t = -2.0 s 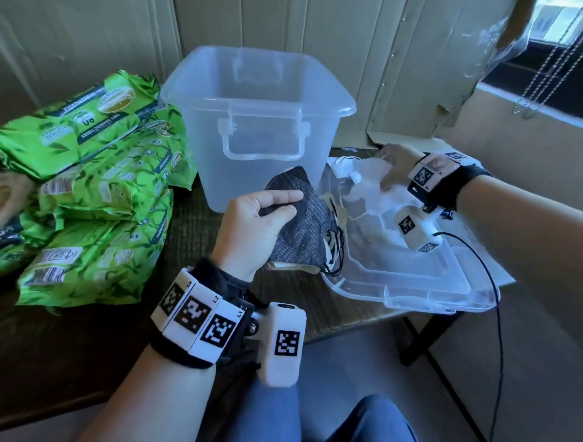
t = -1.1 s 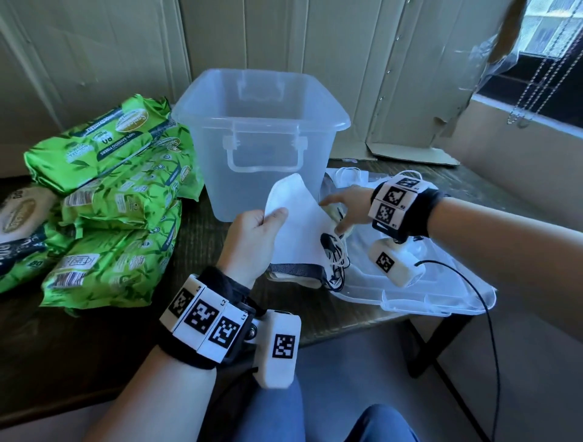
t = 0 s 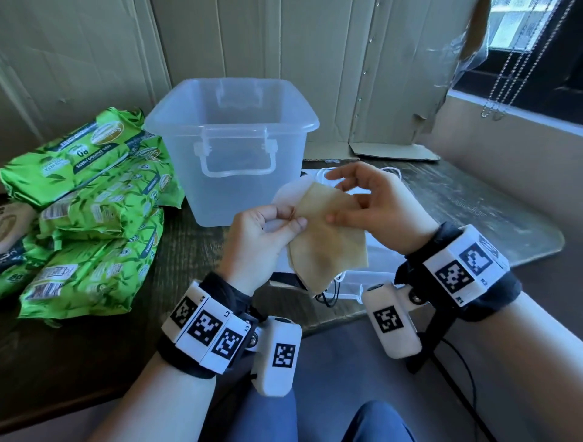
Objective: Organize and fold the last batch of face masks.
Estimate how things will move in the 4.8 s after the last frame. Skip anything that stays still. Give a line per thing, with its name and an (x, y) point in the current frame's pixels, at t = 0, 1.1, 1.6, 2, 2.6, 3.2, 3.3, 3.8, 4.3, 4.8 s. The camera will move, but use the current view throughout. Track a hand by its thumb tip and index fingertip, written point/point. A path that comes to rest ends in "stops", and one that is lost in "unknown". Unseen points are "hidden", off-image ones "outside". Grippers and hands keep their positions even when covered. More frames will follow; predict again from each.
stack of face masks: (314, 239) (318, 245) (318, 248) (319, 248) (309, 244) (307, 243) (303, 227) (301, 204) (293, 234) (282, 226)
beige face mask: (326, 237) (320, 240) (318, 247) (320, 244) (309, 247) (307, 243) (303, 227) (301, 199) (293, 231) (279, 225)
left hand: (305, 218)/(304, 218) (310, 226)/(317, 237) (322, 238)/(320, 234) (321, 243)/(308, 175) (314, 233)/(312, 210) (306, 223)/(307, 185) (293, 205)/(276, 162) (278, 203)/(230, 175) (294, 225)/(301, 212) (267, 221)/(278, 202)
right hand: (324, 220)/(325, 184) (316, 214)/(334, 196) (307, 219)/(328, 206) (310, 213)/(314, 175) (312, 215)/(315, 216) (288, 221)/(305, 208) (300, 202)/(311, 203) (303, 203)/(311, 172) (294, 251)/(300, 197) (331, 213)/(322, 192)

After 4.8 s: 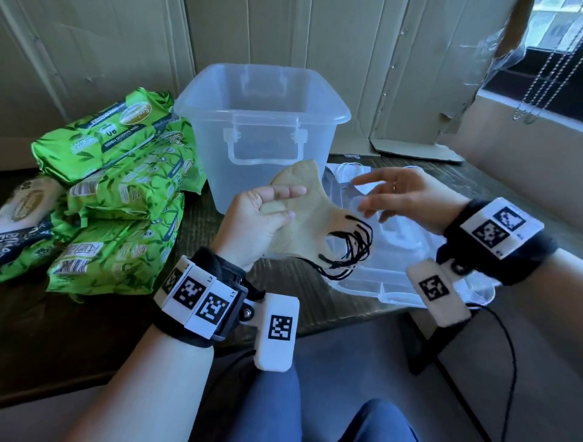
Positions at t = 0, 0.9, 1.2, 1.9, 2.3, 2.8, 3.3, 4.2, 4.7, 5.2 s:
stack of face masks: (308, 219) (297, 215) (296, 213) (301, 216) (296, 215) (316, 226) (345, 239) (330, 240) (331, 245) (344, 248)
beige face mask: (305, 217) (297, 212) (296, 211) (301, 213) (296, 213) (315, 226) hidden hidden hidden hidden
pair of white face masks: (355, 175) (359, 169) (359, 168) (360, 181) (372, 169) (371, 174) (358, 204) (343, 216) (333, 232) (349, 239)
left hand: (293, 212)/(307, 193) (291, 211)/(297, 197) (289, 210)/(295, 196) (295, 211)/(302, 197) (292, 207)/(300, 192) (318, 181)/(315, 202) (354, 217)/(344, 221) (310, 211)/(333, 224) (324, 225)/(322, 217) (339, 229)/(341, 231)

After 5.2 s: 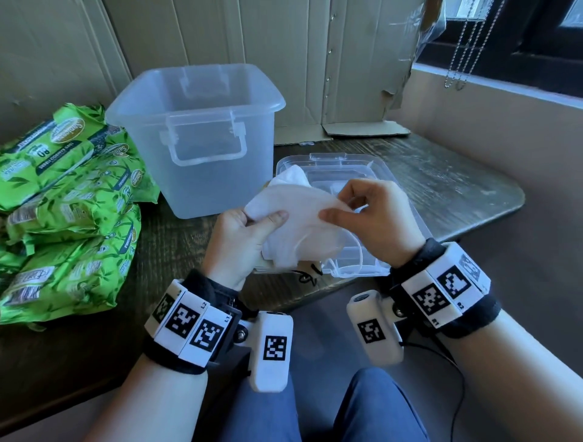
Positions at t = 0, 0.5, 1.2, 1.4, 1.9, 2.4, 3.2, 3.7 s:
stack of face masks: (293, 228) (309, 240) (326, 247) (328, 246) (316, 243) (329, 227) (322, 208) (340, 223)
pair of white face masks: (296, 219) (312, 237) (329, 244) (330, 243) (318, 241) (333, 220) (321, 204) (338, 217)
left hand: (286, 211)/(287, 212) (300, 218)/(311, 225) (312, 237)/(320, 237) (318, 247)/(322, 240) (311, 243)/(300, 221) (303, 219)/(304, 206) (276, 180)/(282, 181) (316, 224)/(319, 173)
right hand: (319, 212)/(340, 212) (311, 224)/(303, 228) (336, 211)/(335, 208) (336, 205)/(342, 206) (330, 230)/(344, 233) (352, 208)/(372, 204) (344, 204)/(344, 181) (343, 223)/(344, 188)

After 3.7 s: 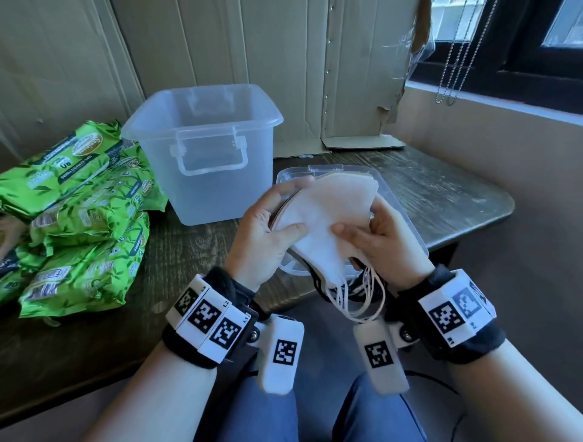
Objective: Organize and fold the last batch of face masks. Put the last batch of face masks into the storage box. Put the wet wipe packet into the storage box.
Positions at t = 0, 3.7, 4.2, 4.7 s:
stack of face masks: (328, 223) (218, 127) (152, 111) (19, 128)
small clear plastic container: hidden (221, 133) (163, 115) (34, 134)
right hand: (332, 224)/(334, 193) (247, 108)/(253, 111) (150, 29)/(144, 27) (54, 121)/(32, 117)

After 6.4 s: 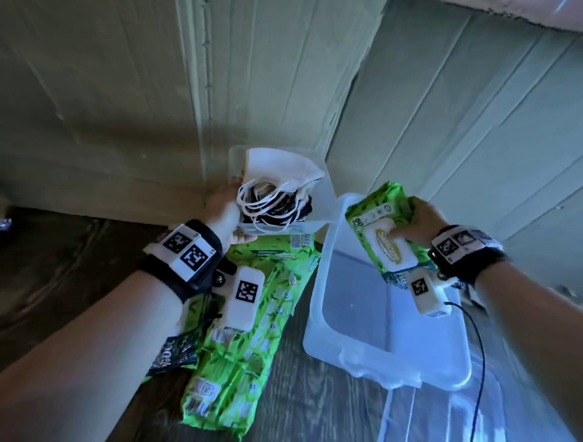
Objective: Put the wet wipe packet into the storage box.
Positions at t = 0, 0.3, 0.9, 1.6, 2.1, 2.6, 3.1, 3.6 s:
stack of face masks: (278, 187) (269, 201) (265, 193) (176, 182) (132, 189) (140, 187) (219, 161) (284, 180)
small clear plastic container: (282, 191) (276, 205) (273, 194) (181, 185) (141, 192) (147, 191) (218, 166) (290, 185)
green wet wipe packet: (386, 232) (354, 256) (360, 257) (360, 257) (360, 257) (360, 257) hidden hidden
green wet wipe packet: (178, 344) (178, 344) (178, 344) (178, 344) (169, 316) (160, 307) (316, 194) (363, 252)
left hand: (239, 192)/(251, 203) (237, 206)/(246, 208) (234, 196)/(243, 206) (112, 162)/(136, 181) (64, 185)/(86, 194) (65, 173)/(92, 189) (162, 143)/(182, 161) (241, 184)/(255, 195)
right hand: (385, 236)/(397, 211) (357, 262)/(354, 233) (367, 230)/(365, 202) (179, 311)/(182, 290) (152, 300)/(182, 297) (136, 298)/(172, 293) (300, 185)/(321, 183) (365, 265)/(377, 239)

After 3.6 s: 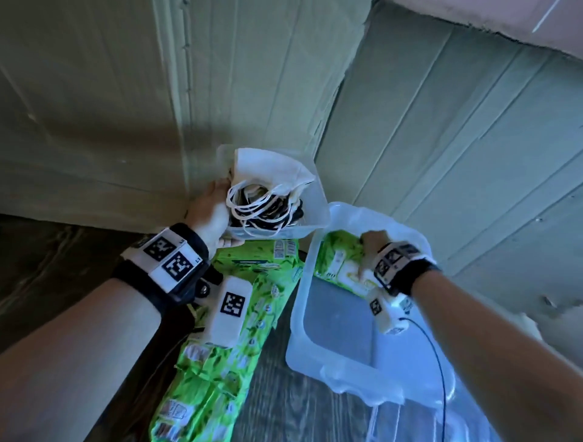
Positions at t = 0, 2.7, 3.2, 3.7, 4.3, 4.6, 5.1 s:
stack of face masks: (268, 188) (376, 253) stops
small clear plastic container: (274, 193) (372, 262) stops
green wet wipe packet: (348, 262) (346, 293) stops
green wet wipe packet: (237, 324) (237, 324) (237, 324) (232, 319) (193, 323) (200, 317) (325, 254)
right hand: (350, 275)/(362, 248) (368, 300)/(367, 245) (253, 322)/(251, 298) (209, 341)/(271, 308) (217, 296)/(221, 299) (174, 354)/(235, 292) (304, 284)/(328, 237)

